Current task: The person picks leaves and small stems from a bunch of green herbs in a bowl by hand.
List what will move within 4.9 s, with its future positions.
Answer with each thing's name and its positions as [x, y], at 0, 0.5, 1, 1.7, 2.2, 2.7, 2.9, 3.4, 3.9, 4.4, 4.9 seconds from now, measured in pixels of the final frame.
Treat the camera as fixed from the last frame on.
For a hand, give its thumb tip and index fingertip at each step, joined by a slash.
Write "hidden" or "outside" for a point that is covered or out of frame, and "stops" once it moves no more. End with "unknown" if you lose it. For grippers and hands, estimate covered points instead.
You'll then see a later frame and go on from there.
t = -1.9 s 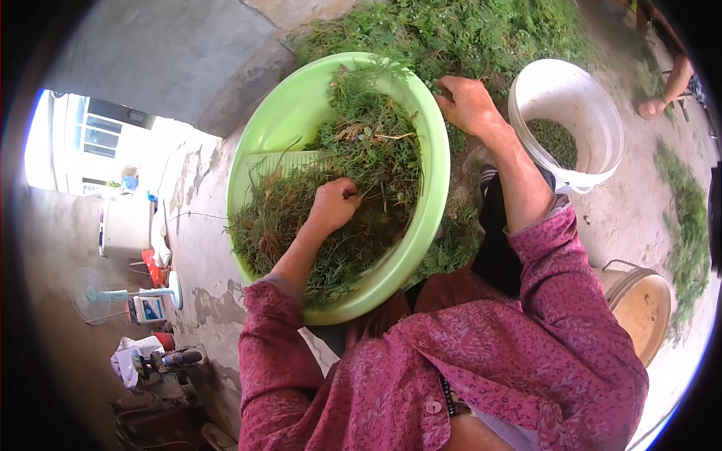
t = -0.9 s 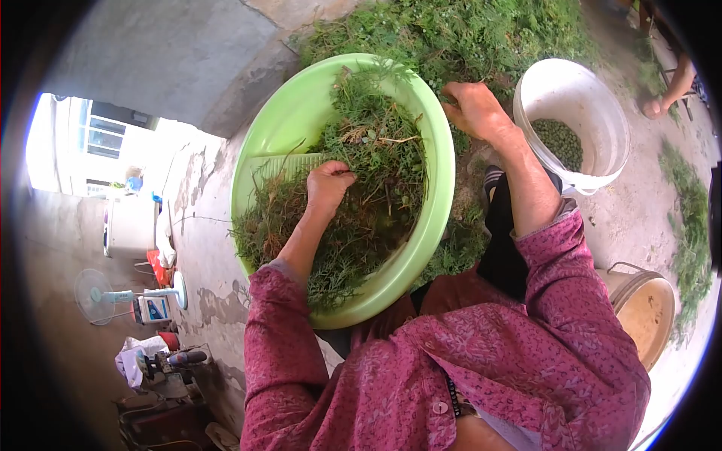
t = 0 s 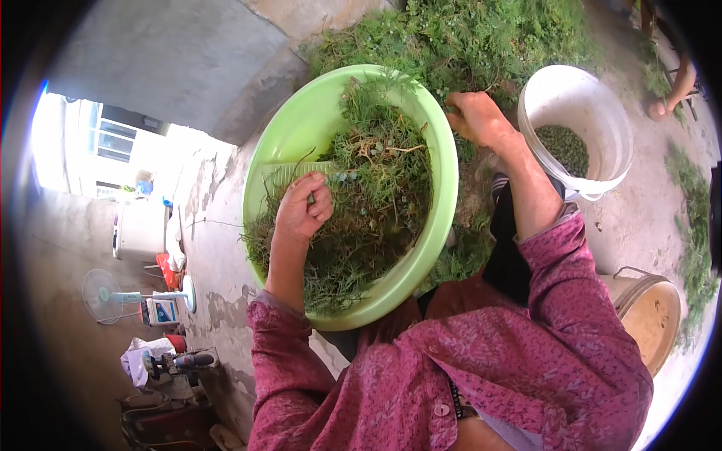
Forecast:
green sprig with blue-green berries: [342, 177] [321, 184] [275, 213] [316, 216] [321, 245] [315, 251] [291, 249] [317, 258] [323, 261] [309, 276] [311, 291]
left hand: [319, 175]/[316, 183] [296, 186]/[298, 192] [249, 211]/[256, 220] [295, 226]/[309, 239] [308, 243]/[313, 248] [298, 257]/[307, 263] [277, 260]/[289, 271] [302, 270]/[319, 282] [321, 265]/[337, 278] [300, 289]/[316, 307] [306, 293]/[321, 313]
right hand: [449, 116]/[455, 107] [425, 123]/[434, 103] [317, 259]/[312, 228] [323, 247]/[325, 242] [337, 223]/[338, 209] [339, 203]/[330, 196] [342, 217]/[332, 204] [321, 234]/[325, 226] [323, 237]/[329, 231] [313, 230]/[309, 238] [316, 292]/[301, 258]

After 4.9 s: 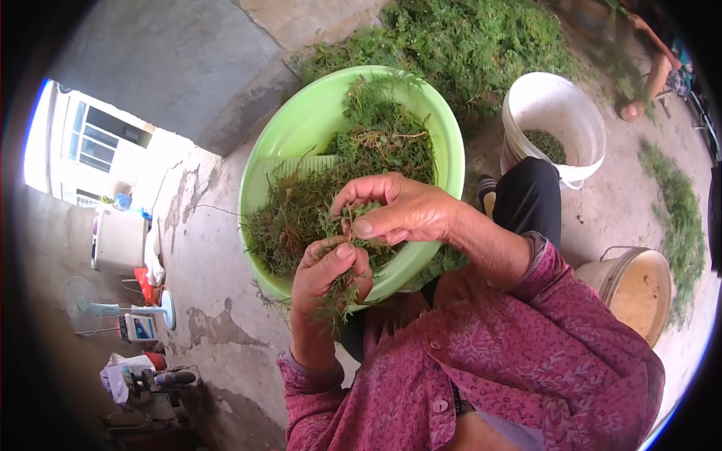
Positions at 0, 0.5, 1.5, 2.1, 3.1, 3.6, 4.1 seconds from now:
green sprig with blue-green berries: [347, 242] [349, 246] [327, 233] [332, 238] hidden hidden hidden
left hand: [344, 243]/[355, 270] [342, 243]/[353, 271] [292, 214]/[306, 212] [290, 223]/[307, 214] [256, 238]/[248, 228] [267, 242]/[261, 227] [285, 239]/[278, 220]
right hand: [361, 233]/[333, 214] [358, 232]/[365, 237] [358, 232]/[359, 234] [368, 235]/[363, 222] [370, 215]/[366, 208] [360, 204]/[361, 197] [322, 194]/[321, 189]

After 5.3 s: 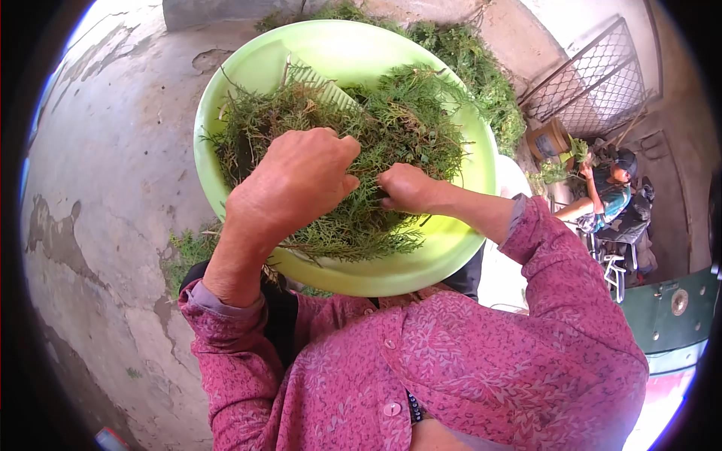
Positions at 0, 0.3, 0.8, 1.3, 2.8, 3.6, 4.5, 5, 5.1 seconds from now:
left hand: [346, 183]/[339, 160] [341, 185]/[336, 161] [354, 191]/[353, 165] [351, 191]/[338, 174] [361, 206]/[363, 169] [419, 181]/[416, 175] [424, 148]/[425, 146] [401, 166]/[396, 159] [410, 159]/[405, 159]
right hand: [386, 198]/[389, 187] [404, 175]/[395, 174] [406, 199]/[404, 203] [412, 205]/[415, 205] [536, 165]/[542, 165] [510, 144]/[499, 145] [510, 140]/[503, 144] [503, 135]/[495, 138] [503, 136]/[494, 136]

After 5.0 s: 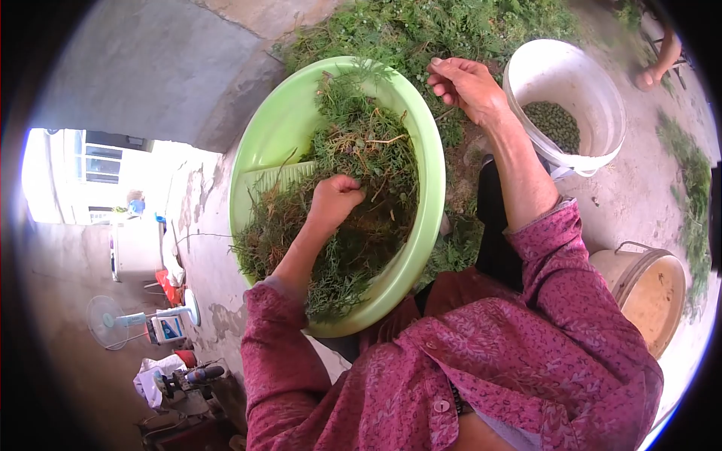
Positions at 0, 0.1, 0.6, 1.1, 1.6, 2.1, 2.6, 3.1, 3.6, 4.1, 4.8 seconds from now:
left hand: [362, 192]/[356, 189] [347, 195]/[347, 194] [333, 174]/[342, 166] [351, 101]/[358, 88] [397, 99]/[398, 94] [357, 159]/[357, 166] [383, 171]/[379, 171] [343, 167]/[351, 166] [369, 173]/[367, 170] [371, 170]/[361, 162] [347, 176]/[347, 172]
right hand: [434, 62]/[432, 73] [435, 63]/[430, 72] [436, 62]/[432, 72] [427, 62]/[411, 61] [414, 103]/[415, 102] [428, 77]/[416, 84] [418, 81]/[414, 90] [421, 87]/[418, 96] [423, 86]/[418, 94] [421, 86]/[416, 92] [425, 87]/[422, 96]

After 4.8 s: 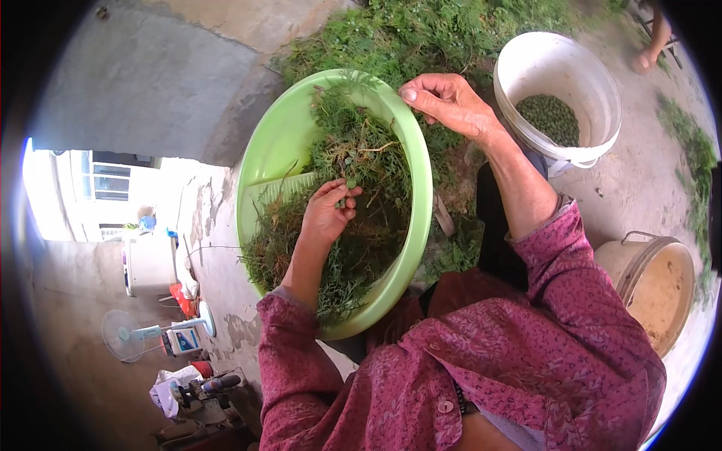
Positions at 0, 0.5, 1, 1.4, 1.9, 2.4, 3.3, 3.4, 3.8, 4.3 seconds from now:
small green leafy sprig: [349, 186] [322, 201] [305, 235] [301, 245] [313, 220] [324, 221] [322, 222] [321, 222] [321, 222] [323, 251]
left hand: [343, 185]/[343, 181] [300, 213]/[299, 201] [295, 245]/[294, 214] [284, 248]/[286, 220] [299, 222]/[300, 212] [310, 217]/[313, 216] [300, 163]/[305, 162] [328, 197]/[336, 197] [336, 219]/[338, 212] [330, 249]/[331, 253]
right hand: [404, 95]/[405, 103] [414, 89]/[418, 104] [329, 249]/[307, 218] [317, 253]/[307, 232] [327, 223]/[323, 214] [357, 139]/[346, 131] [370, 166]/[353, 135] [369, 173]/[349, 125] [359, 247]/[319, 192] [332, 250]/[315, 231]

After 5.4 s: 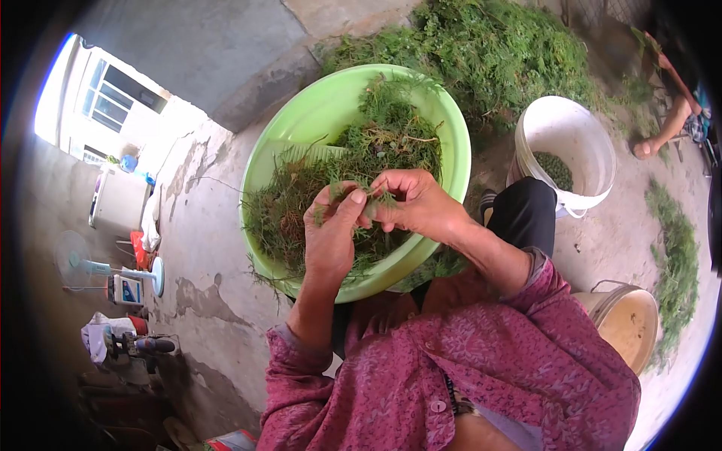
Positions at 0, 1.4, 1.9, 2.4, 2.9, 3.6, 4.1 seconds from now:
left hand: [360, 198]/[357, 190] [421, 170]/[416, 146] [370, 189]/[364, 180] [386, 175]/[386, 168] [375, 175]/[373, 174] [459, 122]/[456, 113] [373, 160]/[373, 150]
right hand: [369, 212]/[371, 202] [433, 152]/[427, 122] [500, 102]/[489, 88] [495, 98]/[482, 102] [498, 96]/[485, 101] [490, 106]/[466, 110] [487, 101]/[475, 106]

